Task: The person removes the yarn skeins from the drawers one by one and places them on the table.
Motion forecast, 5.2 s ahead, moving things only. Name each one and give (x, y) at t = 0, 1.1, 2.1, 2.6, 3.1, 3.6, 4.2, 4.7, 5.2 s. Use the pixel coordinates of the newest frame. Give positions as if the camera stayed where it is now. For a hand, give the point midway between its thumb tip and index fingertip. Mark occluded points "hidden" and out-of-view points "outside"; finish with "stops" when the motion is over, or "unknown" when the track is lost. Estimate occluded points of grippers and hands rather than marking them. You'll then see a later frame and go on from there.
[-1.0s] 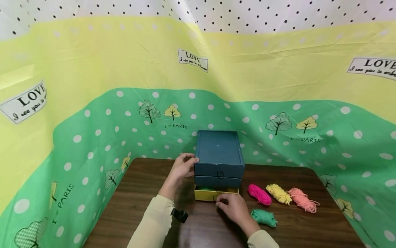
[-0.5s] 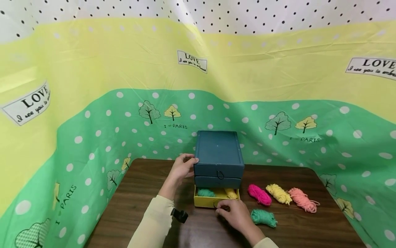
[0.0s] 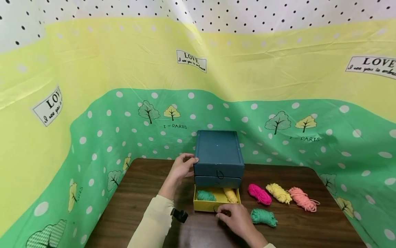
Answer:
long yellow yarn skein: (230, 196) (230, 196) (230, 196) (230, 196) (223, 202) (221, 202) (218, 205) (217, 203) (224, 201)
right hand: (223, 217) (222, 233) (226, 223) (230, 207) (229, 204) (227, 204) (225, 206) (225, 203) (230, 200)

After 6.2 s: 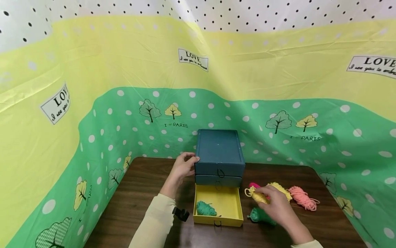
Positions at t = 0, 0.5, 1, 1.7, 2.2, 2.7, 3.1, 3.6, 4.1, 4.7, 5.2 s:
long yellow yarn skein: (260, 198) (279, 203) (285, 212) (286, 215) (284, 215) (287, 217) (290, 219) stops
right hand: (263, 199) (282, 205) (289, 212) (289, 217) (287, 211) (265, 204) (245, 203) (230, 202) (220, 208) (214, 209) (211, 212)

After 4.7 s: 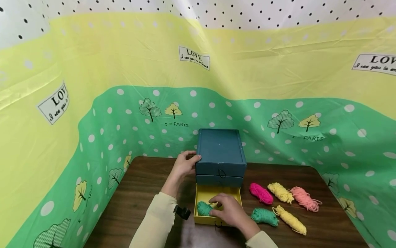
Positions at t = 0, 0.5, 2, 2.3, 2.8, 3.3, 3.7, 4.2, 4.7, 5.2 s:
green yarn skein: (207, 209) (207, 210) (212, 209) (214, 207) (222, 203) (231, 201) (243, 199) (259, 198) (275, 201) (293, 206)
right hand: (215, 210) (212, 213) (219, 209) (222, 208) (230, 205) (240, 202) (251, 201) (269, 199) (286, 204) (305, 207)

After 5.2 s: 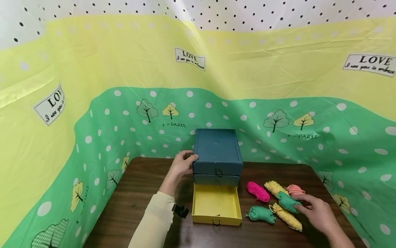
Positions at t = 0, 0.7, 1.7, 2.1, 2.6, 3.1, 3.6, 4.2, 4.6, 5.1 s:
green yarn skein: (288, 203) (303, 212) stops
right hand: (300, 204) (313, 213) (312, 210) (307, 204) (290, 203) (274, 205) (260, 209) (247, 218) (240, 222) (232, 227)

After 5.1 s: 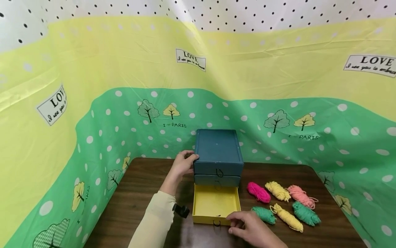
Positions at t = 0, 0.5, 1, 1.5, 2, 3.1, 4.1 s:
yellow drawer: (217, 205) (217, 205) (217, 205) (216, 205) (216, 202) (216, 194) (216, 188)
right hand: (233, 228) (227, 234) (223, 235) (221, 229) (221, 225) (222, 206) (222, 193)

